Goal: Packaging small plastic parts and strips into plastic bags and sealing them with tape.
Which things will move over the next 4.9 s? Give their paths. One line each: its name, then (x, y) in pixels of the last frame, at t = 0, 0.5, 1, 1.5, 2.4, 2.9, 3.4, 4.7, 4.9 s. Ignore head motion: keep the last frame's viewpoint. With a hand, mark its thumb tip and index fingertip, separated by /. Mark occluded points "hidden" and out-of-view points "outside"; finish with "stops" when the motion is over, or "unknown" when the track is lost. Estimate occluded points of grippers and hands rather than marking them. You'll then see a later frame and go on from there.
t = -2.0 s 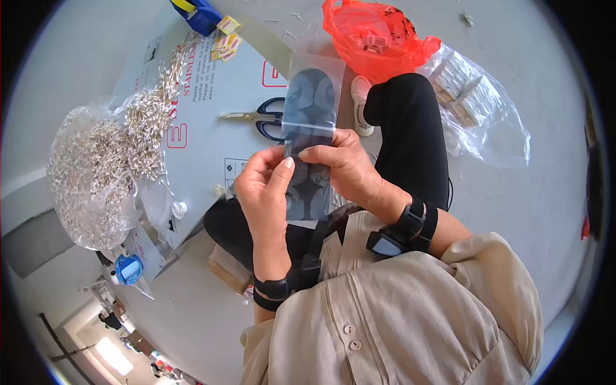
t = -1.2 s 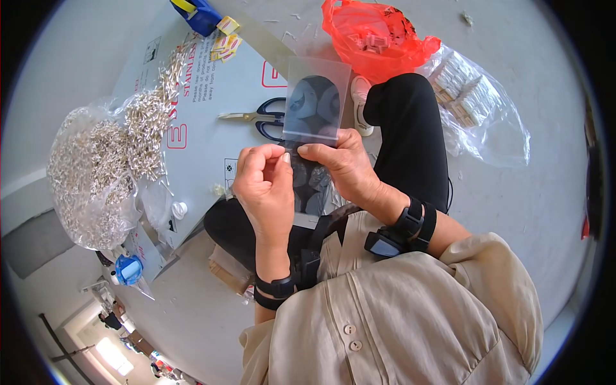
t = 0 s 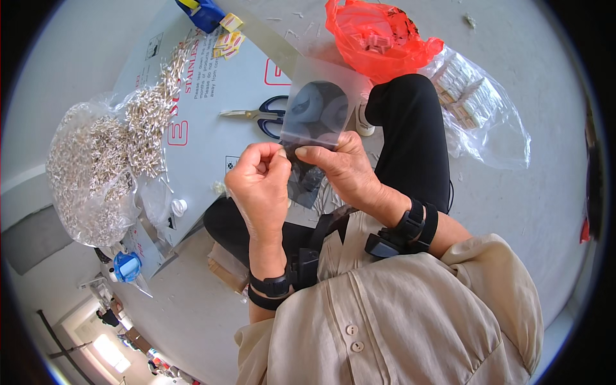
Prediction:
dark patterned strip with clear plastic sleeve: (312, 139) (313, 137) (314, 136) (309, 138) (304, 136) (303, 138) (311, 130) (269, 158) (268, 159)
left hand: (281, 149)/(282, 149) (279, 148)/(278, 147) (284, 150)/(283, 150) (279, 159)/(279, 161) (293, 151)/(289, 158) (282, 161)/(279, 163) (310, 162)/(300, 163) (279, 166)/(270, 153) (284, 168)/(278, 158)
right hand: (303, 152)/(299, 155) (302, 154)/(298, 155) (305, 149)/(300, 147) (305, 157)/(300, 153) (304, 153)/(310, 158) (305, 152)/(312, 159) (312, 143)/(306, 135) (293, 164)/(298, 161) (293, 165)/(295, 161)

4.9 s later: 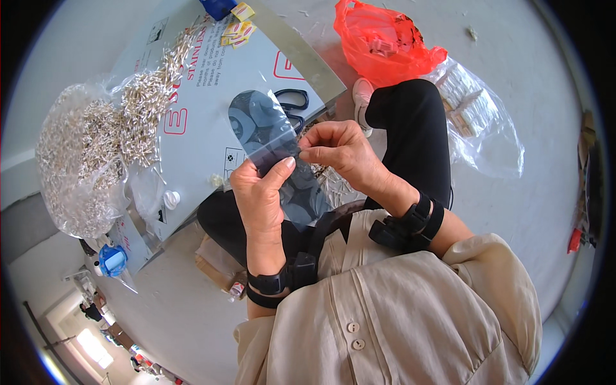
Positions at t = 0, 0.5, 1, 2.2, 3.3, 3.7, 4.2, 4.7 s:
dark patterned strip with clear plastic sleeve: (276, 150) (280, 146) (288, 137) hidden (253, 162) (256, 160) stops
blue-handled scissors: (285, 103) (285, 103) (285, 103) (268, 106) (319, 189) stops
left hand: (293, 160)/(287, 149) (287, 155)/(283, 157) (263, 149)/(274, 154) unknown
right hand: (302, 158)/(304, 154) (307, 143)/(310, 146) (309, 142)/(319, 140) (296, 115)/(295, 107) (346, 228)/(334, 219) (339, 221)/(336, 220) (337, 211)/(340, 223) (339, 205)/(348, 227)

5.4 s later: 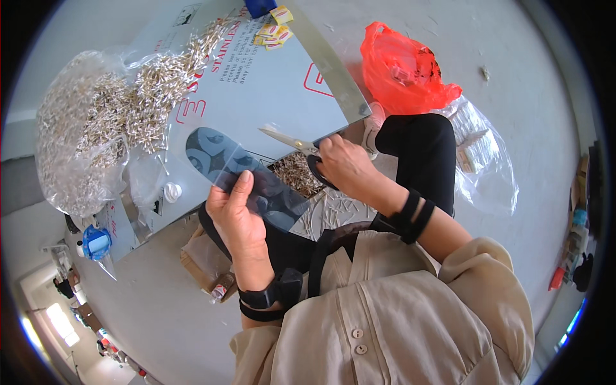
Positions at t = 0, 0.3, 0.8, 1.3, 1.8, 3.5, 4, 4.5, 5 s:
dark patterned strip with clear plastic sleeve: (244, 177) (242, 174) (240, 183) (266, 183) (288, 147) (379, 71) (377, 104) (351, 111) (323, 109)
blue-handled scissors: (308, 149) (278, 124) (288, 120) stops
blue tape dispenser with yellow roll: (260, 6) (260, 6) (260, 6) (260, 6) (260, 6) outside (243, 64) (240, 58) (240, 58)
left hand: (245, 171)/(237, 165) (250, 177)/(240, 162) (251, 185)/(239, 172) (257, 195)/(260, 206) (278, 178)/(276, 175) outside (236, 60)/(196, 44) (221, 64)/(199, 66) (241, 91)/(241, 93)
right hand: (321, 166)/(330, 155) (297, 138)/(302, 130) (261, 167)/(261, 166) (282, 174)/(288, 177) (301, 147)/(311, 150) (389, 74)/(388, 72) (384, 106)/(389, 108) (358, 120)/(363, 120) (328, 119)/(332, 124)

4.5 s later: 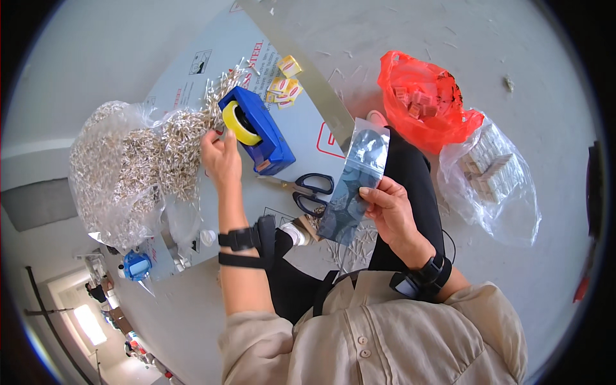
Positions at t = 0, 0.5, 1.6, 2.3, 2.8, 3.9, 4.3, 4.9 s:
dark patterned strip with clear plastic sleeve: (356, 181) (331, 178) (304, 165) (290, 162) (290, 165) (285, 167) (288, 164) (284, 175)
piece of clear tape: hidden hidden hidden hidden hidden (246, 151) (251, 160) (261, 187)
left hand: (234, 132)/(215, 131) (257, 157)/(258, 158) (257, 156)/(256, 157) (259, 157)/(257, 157) (259, 155)/(258, 158) (246, 151)/(241, 163) (253, 168)/(249, 181) (264, 202)/(267, 211)
right hand: (362, 189)/(367, 190) (335, 188)/(340, 192) (311, 168)/(304, 160) (298, 160)/(285, 153) (297, 158)/(295, 160) (285, 173)/(297, 178) (282, 175)/(286, 170) (289, 188)/(294, 195)

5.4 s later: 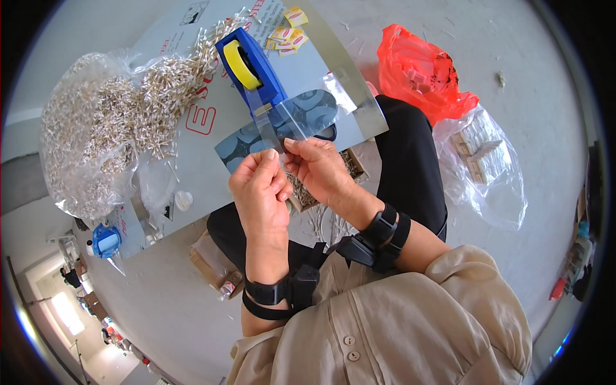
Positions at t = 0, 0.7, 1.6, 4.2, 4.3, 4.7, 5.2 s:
dark patterned strip with clear plastic sleeve: (279, 127) (291, 120) (272, 100) hidden (288, 138) stops
piece of clear tape: (267, 133) (260, 130) (250, 115) (281, 148) stops
left hand: (271, 148)/(275, 161) (260, 149)/(264, 154) (256, 138)/(258, 150) (289, 169)/(290, 172) stops
right hand: (290, 140)/(289, 150) (296, 138)/(302, 138) (279, 112)/(292, 119) unknown

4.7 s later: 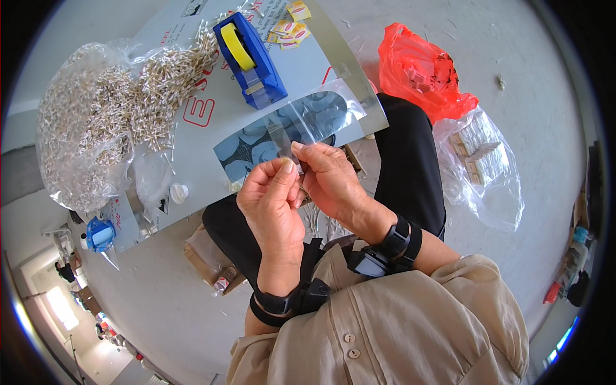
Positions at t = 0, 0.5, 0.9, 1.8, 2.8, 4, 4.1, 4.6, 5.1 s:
dark patterned strip with clear plastic sleeve: (288, 129) (287, 129) (287, 128) (286, 129) (292, 135) (306, 128) (306, 130) (312, 128) (312, 122)
left hand: (288, 163)/(290, 164) (291, 163)/(290, 166) (291, 163)/(290, 166) (290, 166)/(287, 167) (285, 171)/(285, 173) (292, 131)/(292, 129) (292, 131)/(292, 128) (304, 128)/(305, 126) (293, 157)/(300, 136)
right hand: (297, 144)/(297, 162) (300, 144)/(300, 159) (300, 143)/(300, 159) (300, 143)/(299, 158) (294, 148)/(302, 164) (308, 153)/(305, 158) stops

